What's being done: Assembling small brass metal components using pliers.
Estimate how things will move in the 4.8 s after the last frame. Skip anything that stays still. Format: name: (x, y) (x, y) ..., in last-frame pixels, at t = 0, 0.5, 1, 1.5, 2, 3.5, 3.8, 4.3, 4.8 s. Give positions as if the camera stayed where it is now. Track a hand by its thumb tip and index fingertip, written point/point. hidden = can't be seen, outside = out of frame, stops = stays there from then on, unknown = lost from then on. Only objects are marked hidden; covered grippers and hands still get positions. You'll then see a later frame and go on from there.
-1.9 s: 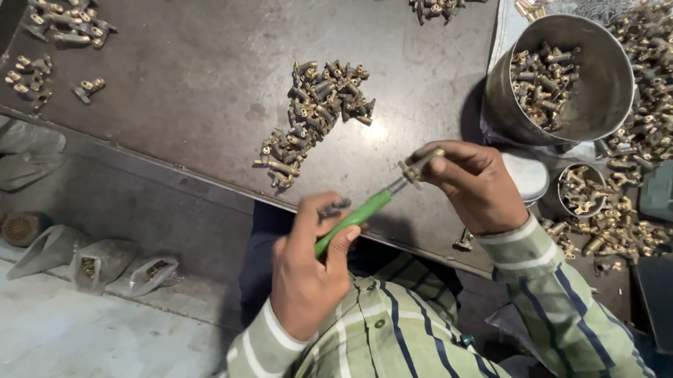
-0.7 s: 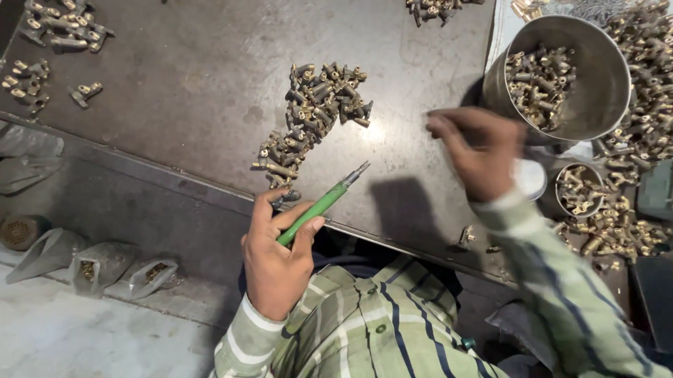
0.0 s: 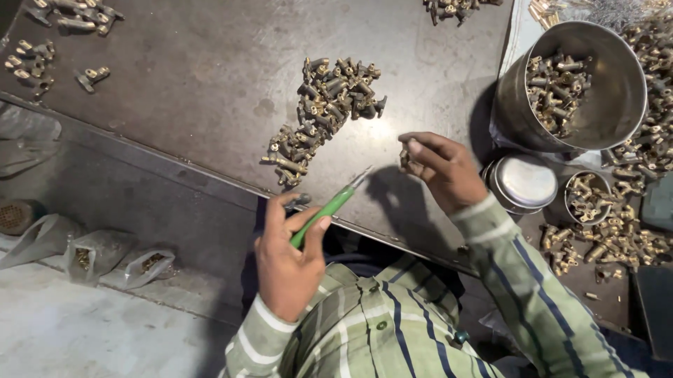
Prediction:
green-handled tool: (329, 208) (365, 202) (306, 219) (304, 216) (333, 211) (382, 233) (454, 251) (461, 269) (465, 259)
brass valve fitting: (406, 158) (414, 178) (399, 175) (384, 172) (371, 169) hidden hidden hidden hidden
left hand: (324, 217)/(300, 195) (354, 218)/(347, 196) (298, 233)/(279, 215) (298, 229)/(279, 211) (326, 227)/(313, 207) (366, 238)/(358, 201) (358, 245)/(353, 187) (334, 214)/(391, 182) (337, 233)/(397, 192)
right hand: (414, 146)/(402, 141) (415, 164)/(406, 172) (348, 132)/(337, 117) (338, 142)/(337, 130) (385, 181)/(384, 175) (397, 209)/(380, 204) (430, 218)/(414, 193) (430, 227)/(406, 209) (443, 210)/(408, 200)

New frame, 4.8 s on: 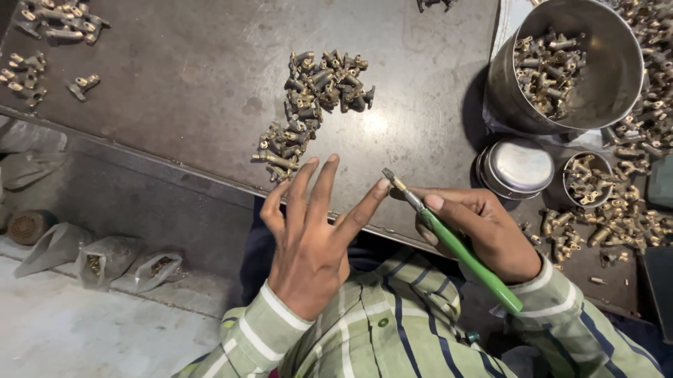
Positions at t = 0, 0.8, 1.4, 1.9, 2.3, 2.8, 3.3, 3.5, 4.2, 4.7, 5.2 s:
green-handled tool: (461, 249) (344, 194) (357, 209) (351, 210) (367, 214) (363, 211) (361, 216) (353, 206) (355, 219) (349, 215) (338, 213)
brass valve fitting: hidden (405, 172) (421, 171) (413, 168) (415, 167) (416, 164) (424, 172) (408, 165) (417, 171) (406, 174) hidden
left hand: (329, 228)/(385, 183) (329, 213)/(312, 190) (335, 223)/(326, 193) (327, 226)/(319, 194) (343, 226)/(336, 197) (357, 221)/(347, 194) (348, 225)/(340, 204) (331, 222)/(347, 211) (348, 229)/(335, 203) (332, 227)/(325, 212) (328, 220)/(309, 193)
right hand: (435, 200)/(401, 192) (422, 153)/(397, 143) (436, 173)/(408, 143) (435, 156)/(415, 143) (426, 169)/(414, 156) (426, 161)/(419, 151) (454, 168)/(442, 180) (429, 160)/(415, 159) (428, 176)/(416, 155) (421, 178)/(411, 169) outside/(667, 46)

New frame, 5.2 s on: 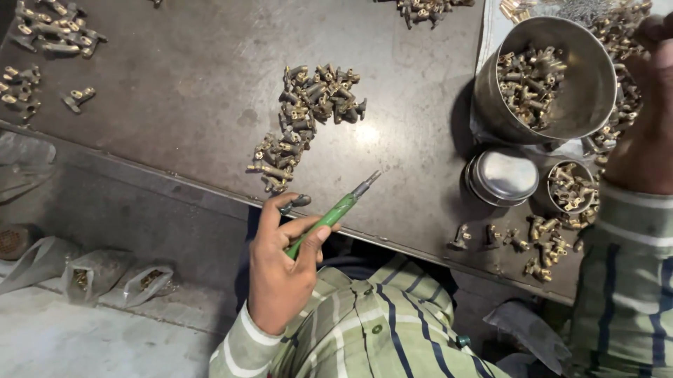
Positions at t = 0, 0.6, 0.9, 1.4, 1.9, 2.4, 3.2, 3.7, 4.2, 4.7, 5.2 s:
green-handled tool: (331, 217) (301, 219) (336, 211) (328, 233) (311, 244) (377, 233) (447, 265) (447, 264) (416, 236) (373, 207) (447, 250)
brass valve fitting: (360, 108) (372, 121) (384, 166) (354, 192) (327, 209) hidden hidden hidden hidden hidden hidden
left hand: (321, 225)/(302, 198) (294, 229)/(273, 206) (331, 222)/(313, 197) (327, 240)/(303, 213) (305, 252)/(290, 226) (370, 239)/(339, 192) (347, 235)/(371, 180) (358, 242)/(373, 182) (375, 250)/(341, 181) (366, 236)/(322, 191) (372, 246)/(359, 176)
right hand: (642, 75)/(636, 56) (376, 117)/(372, 105) (399, 172)/(395, 169) (371, 212)/(370, 201) (344, 202)/(337, 193) (386, 205)/(368, 194) (415, 224)/(392, 207) (413, 226)/(389, 208) (408, 190)/(392, 185) (391, 179)/(374, 172) (417, 209)/(393, 194)

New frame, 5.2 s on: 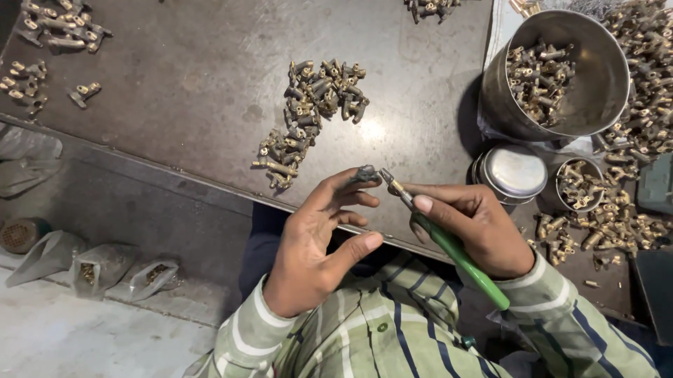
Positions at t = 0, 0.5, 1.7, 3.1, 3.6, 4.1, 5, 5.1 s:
green-handled tool: (452, 247) (457, 250) (452, 240) (409, 209) (444, 232) (464, 249) (352, 191) (356, 200)
brass valve fitting: hidden hidden hidden hidden hidden hidden (438, 160) (448, 145)
left hand: (377, 240)/(365, 170) (370, 231)/(376, 172) (384, 239)/(370, 160) (401, 243)/(366, 171) (364, 226)/(369, 156) (354, 288)/(390, 243) (336, 217)/(311, 180) (336, 216)/(317, 182)
right hand: (423, 205)/(398, 190) (427, 203)/(398, 192) (424, 199)/(402, 186) (398, 166)/(397, 167) (410, 201)/(394, 199) (418, 247)/(398, 240) (458, 142)/(431, 130) (479, 132)/(456, 125)

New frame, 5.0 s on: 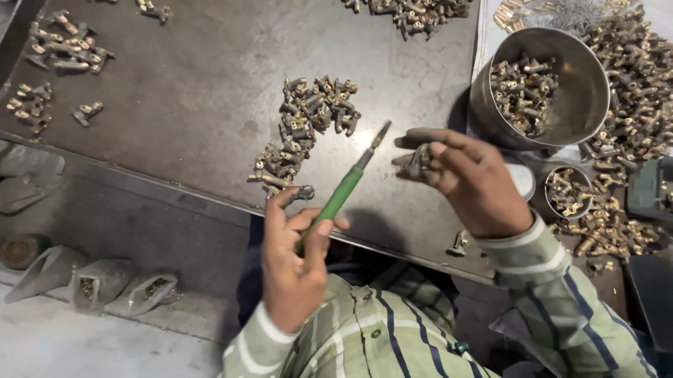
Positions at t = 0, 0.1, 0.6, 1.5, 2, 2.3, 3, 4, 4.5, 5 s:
green-handled tool: (339, 197) (343, 205) (357, 198) (356, 201) (357, 204) (372, 214) (360, 217) (370, 223) (354, 221) (360, 219)
brass valve fitting: (421, 163) (430, 148) (421, 159) (411, 173) (410, 172) (422, 168) (429, 154) (469, 132) (415, 182) (413, 184)
left hand: (324, 224)/(298, 188) (323, 222)/(304, 190) (335, 218)/(336, 187) (325, 221)/(325, 197) (325, 222)/(328, 203) (356, 228)/(337, 200) (352, 227)/(322, 193) (348, 231)/(338, 196) (342, 231)/(321, 195) (340, 228)/(328, 192)
right hand: (438, 145)/(412, 135) (458, 135)/(437, 129) (441, 143)/(423, 135) (425, 157)/(410, 156) (425, 164)/(414, 162) (438, 160)/(425, 150) (453, 142)/(440, 134) (497, 129)/(477, 124) (440, 191)/(421, 163) (438, 173)/(425, 157)

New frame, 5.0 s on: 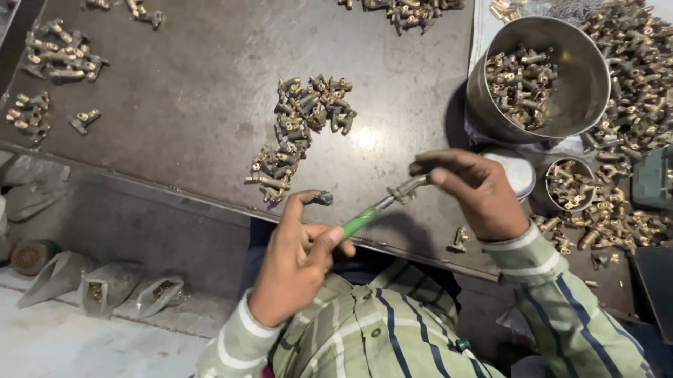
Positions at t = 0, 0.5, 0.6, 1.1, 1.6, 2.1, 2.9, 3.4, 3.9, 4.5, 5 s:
green-handled tool: (355, 224) (447, 152) (396, 172) (282, 218) (323, 211) (331, 225) (300, 285) (321, 257) (410, 248) (448, 273) (413, 243)
brass valve fitting: (347, 123) (347, 123) (347, 123) (344, 124) (400, 161) (381, 181) (351, 237) (372, 190) hidden hidden hidden
left hand: (335, 233)/(323, 197) (425, 168)/(411, 122) (388, 192)/(367, 145) (279, 234)/(247, 210) (314, 222)/(285, 196) (319, 240)/(307, 209) (298, 296)/(272, 266) (312, 270)/(292, 240) (345, 259)/(323, 207) (359, 253)/(357, 203) (373, 261)/(324, 194)
right hand: (434, 177)/(421, 160) (454, 185)/(442, 182) (449, 179)/(440, 174) (348, 120)/(356, 110) (413, 159)/(398, 147) (391, 185)/(380, 181) (351, 216)/(336, 213) (374, 180)/(359, 175) (395, 215)/(379, 208) (416, 233)/(390, 215) (403, 200)/(385, 193)

